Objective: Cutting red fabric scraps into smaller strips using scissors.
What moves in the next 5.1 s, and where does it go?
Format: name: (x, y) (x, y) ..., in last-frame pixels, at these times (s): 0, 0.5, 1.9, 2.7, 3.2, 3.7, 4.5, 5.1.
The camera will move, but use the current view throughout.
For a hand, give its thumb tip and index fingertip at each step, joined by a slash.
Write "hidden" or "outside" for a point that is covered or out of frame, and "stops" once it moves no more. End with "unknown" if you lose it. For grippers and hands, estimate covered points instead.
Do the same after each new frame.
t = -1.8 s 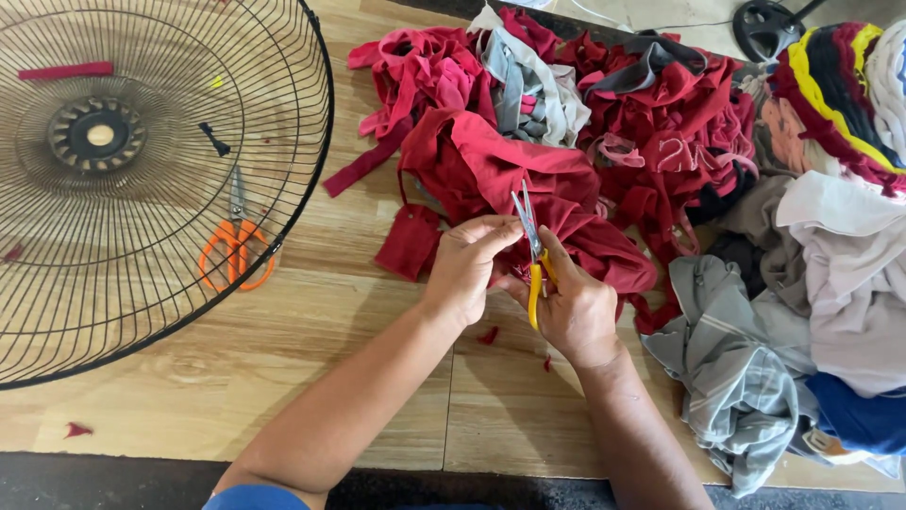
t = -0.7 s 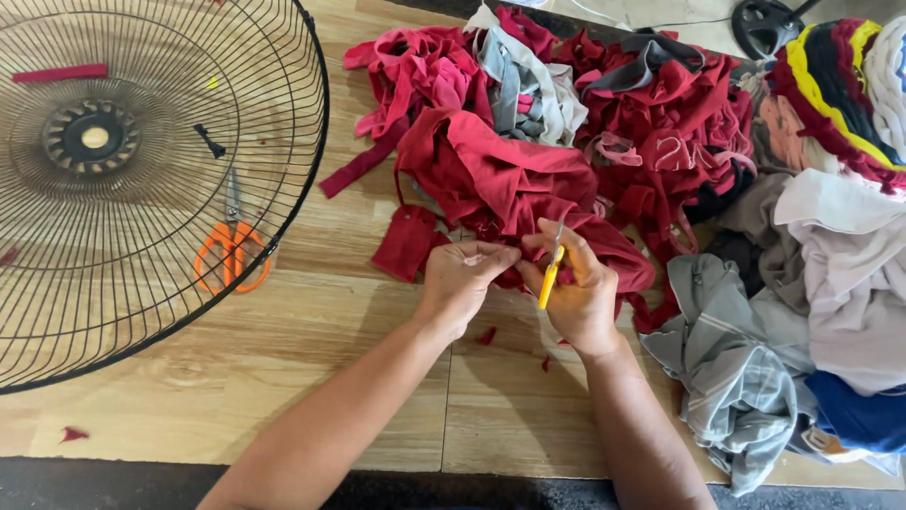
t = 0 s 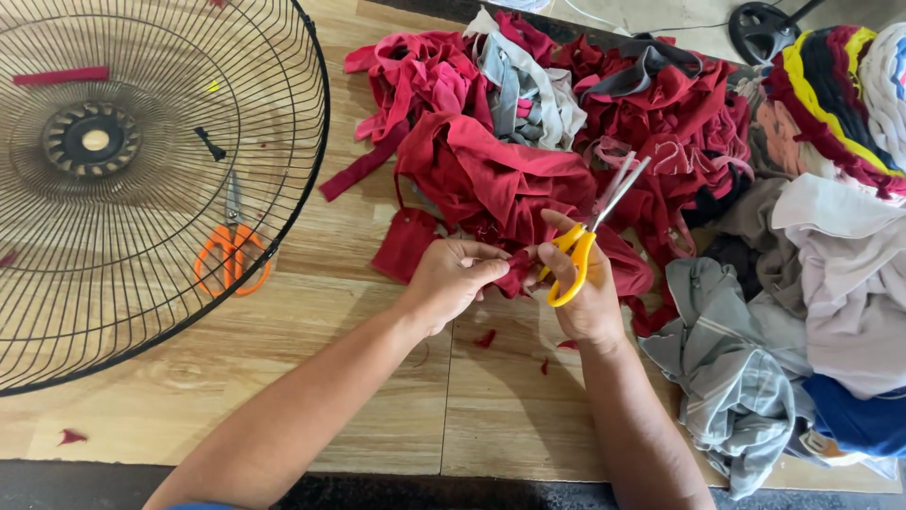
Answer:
yellow-handled scissors: (587, 234) (584, 237) (684, 102) (643, 185) (704, 108) (676, 96) (678, 93) (539, 283)
large red fabric piece: (510, 197) (511, 198) (525, 205) (540, 216) (548, 191) (544, 191) (545, 197) (532, 184)
left hand: (502, 272)/(508, 265) (517, 277)/(521, 267) (504, 208)/(501, 223) (477, 178)/(465, 188) (463, 195)/(499, 197) (531, 224)/(530, 228) (539, 224)/(554, 211) (535, 168)/(531, 166)
right hand: (541, 245)/(547, 215) (529, 258)/(544, 235) (650, 122)/(713, 86) (604, 224)/(610, 209) (640, 143)/(659, 102) (616, 139)/(631, 98) (624, 138)/(635, 88) (511, 300)/(513, 294)

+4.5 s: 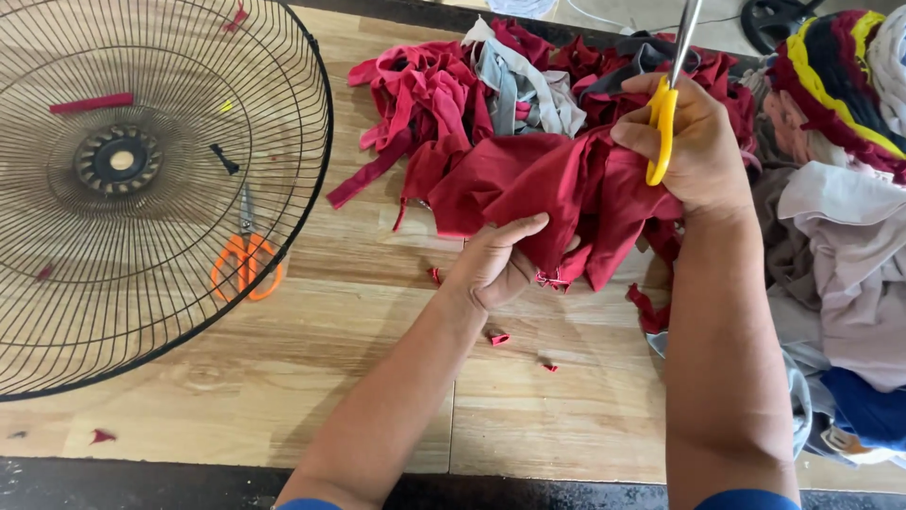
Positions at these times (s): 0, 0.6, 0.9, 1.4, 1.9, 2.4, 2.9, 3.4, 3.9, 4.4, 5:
yellow-handled scissors: (670, 89) (544, 281) (551, 253) (548, 260) (557, 254) (552, 258) (549, 258) (552, 263) (556, 262) (549, 282) (552, 296)
left hand: (540, 222)/(555, 210) (537, 169)/(533, 168) (543, 182)/(537, 173) (540, 188)/(533, 218) (544, 195)/(535, 227) (545, 207)/(539, 231) (545, 220)/(537, 244) (552, 234)/(543, 262) (557, 244)/(552, 267) (537, 227)/(517, 233) (504, 261)/(505, 230)
right hand: (620, 135)/(628, 87) (516, 297)/(519, 292) (518, 262)/(526, 276) (520, 270)/(533, 286) (524, 264)/(536, 274) (519, 267)/(532, 275) (520, 270)/(536, 287) (521, 274)/(532, 284) (529, 269)/(534, 281) (533, 293)/(531, 314) (539, 331)/(547, 331)

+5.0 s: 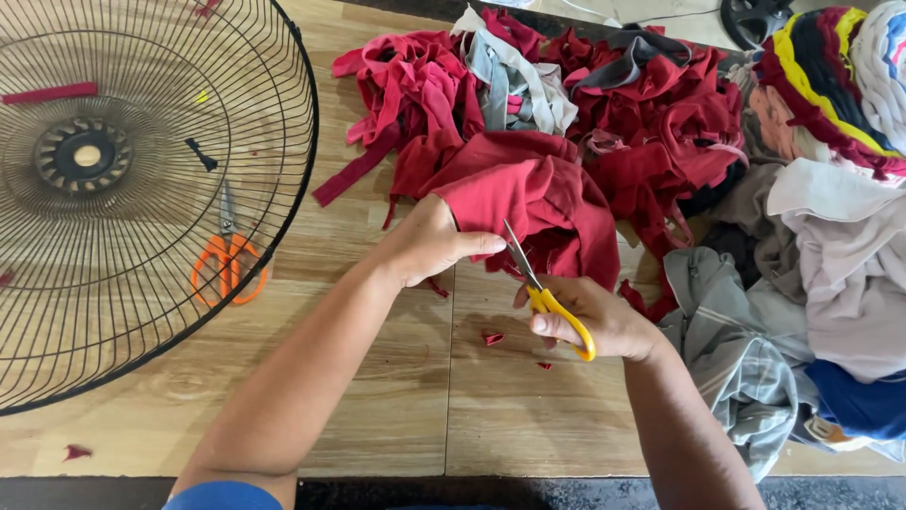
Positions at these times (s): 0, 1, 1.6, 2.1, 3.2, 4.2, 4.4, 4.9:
yellow-handled scissors: (539, 290) (538, 297) (570, 270) (591, 267) (609, 283) (576, 267) (559, 285) (561, 269)
large red fabric piece: (521, 191) (514, 195) (523, 188) (525, 180) (540, 179) (531, 176) (534, 183) (545, 186)
left hand: (490, 254)/(491, 222) (508, 262)/(494, 250) (537, 235)/(511, 250) (570, 230)/(550, 219) (552, 201)/(544, 196) (534, 208)/(523, 204) (533, 224)/(522, 218) (545, 240)/(543, 220)
right hand: (527, 326)/(534, 326) (526, 329)/(536, 321) (555, 297)/(560, 295) (578, 288)/(583, 292) (580, 323)/(591, 308) (559, 297)/(563, 296) (543, 317)/(550, 312) (541, 300)/(543, 291)

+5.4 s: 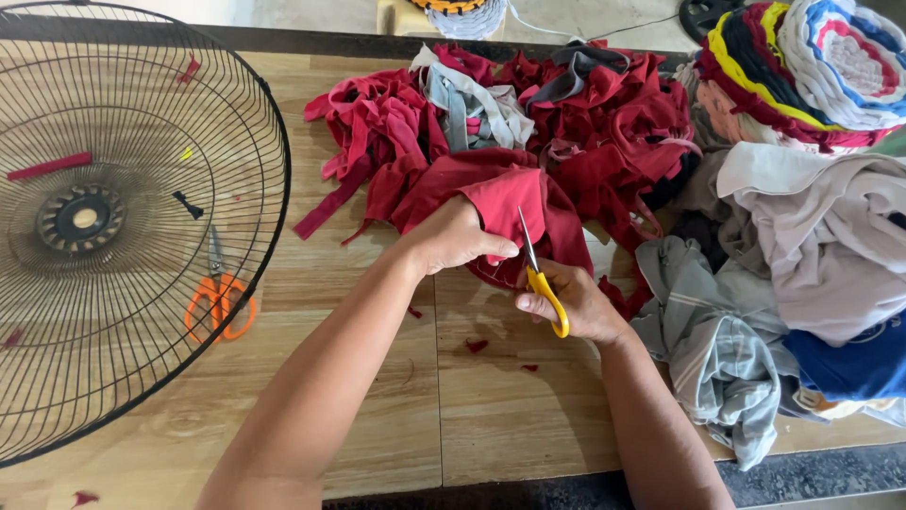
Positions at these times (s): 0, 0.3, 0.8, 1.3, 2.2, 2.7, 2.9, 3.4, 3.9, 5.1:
yellow-handled scissors: (537, 273) (536, 274) (526, 287) stops
left hand: (522, 255)/(514, 240) (504, 252)/(501, 234) (493, 264)/(497, 224) (491, 266)/(491, 224) (484, 269)/(482, 235) (494, 272)/(493, 234) (491, 261)/(487, 229) (505, 273)/(499, 238) (502, 267)/(495, 230) (488, 270)/(487, 222)
right hand: (519, 306)/(520, 293) (518, 301)/(527, 301) (508, 319)/(518, 305) (512, 320)/(523, 310) (512, 320)/(524, 311) (508, 322)/(518, 307) (511, 319)/(526, 311) (510, 322)/(518, 306) (510, 325)/(520, 309) (510, 322)/(523, 314)

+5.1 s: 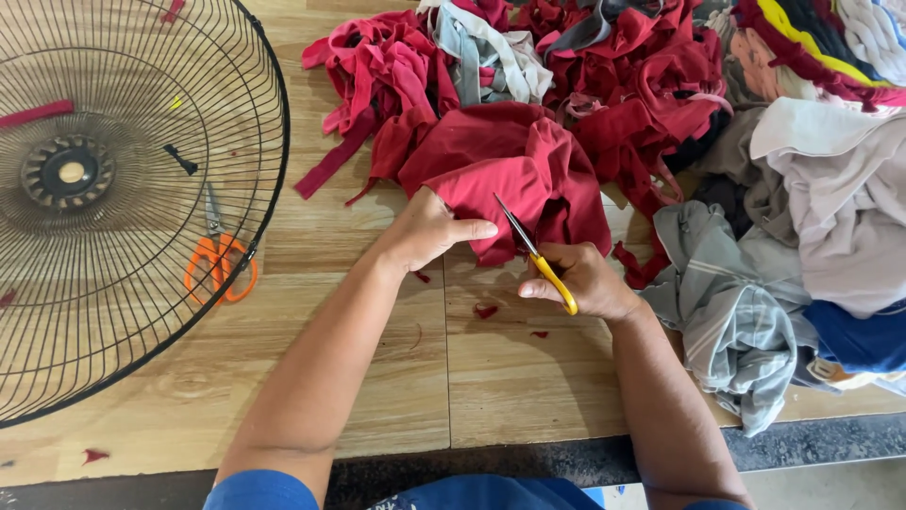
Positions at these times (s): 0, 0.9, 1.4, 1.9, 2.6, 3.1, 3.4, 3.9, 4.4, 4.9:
left hand: (500, 235)/(501, 184) (520, 231)/(519, 191) (510, 224)/(504, 182) (514, 243)/(506, 195) (518, 237)/(513, 204) (524, 239)/(516, 197) (521, 222)/(506, 178) (527, 229)/(517, 198) (516, 229)/(510, 193) (522, 217)/(510, 187)

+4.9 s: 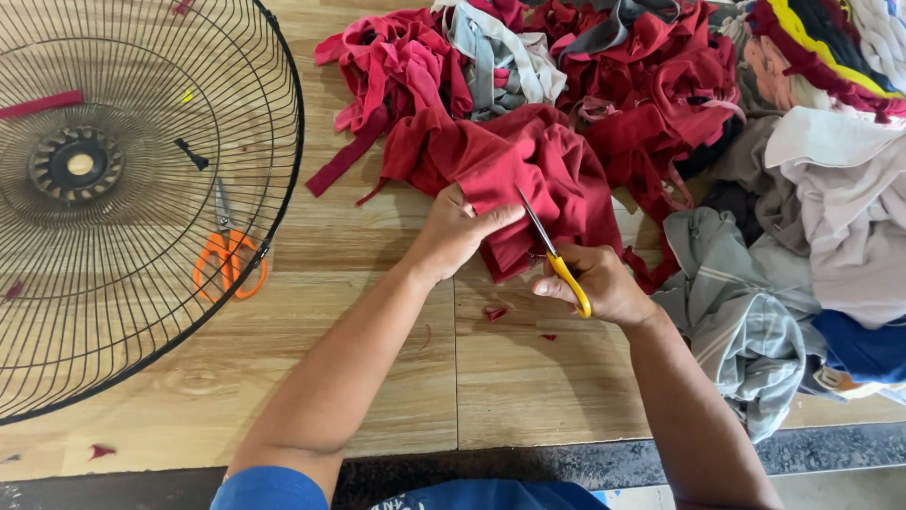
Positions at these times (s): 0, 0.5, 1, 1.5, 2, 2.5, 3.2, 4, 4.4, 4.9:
yellow-handled scissors: (553, 256) (550, 250) (549, 252) (554, 254) (549, 243) (545, 253) (549, 243) (544, 240) (536, 242) (537, 241)
left hand: (531, 219)/(519, 189) (538, 233)/(525, 206) (536, 225)/(523, 205) (524, 215)/(507, 182) (530, 228)/(516, 191) (518, 224)/(507, 204) (522, 226)/(512, 201) (524, 222)/(513, 203) (504, 215)/(499, 192) (518, 218)/(502, 204)
right hand: (535, 288)/(547, 281) (531, 283)/(541, 274) (530, 286)/(541, 274) (536, 284)/(546, 278) (533, 276)/(538, 269) (528, 288)/(540, 281) (531, 279)/(547, 272) (527, 274)/(537, 266) (522, 281)/(527, 267) (519, 275)/(527, 265)

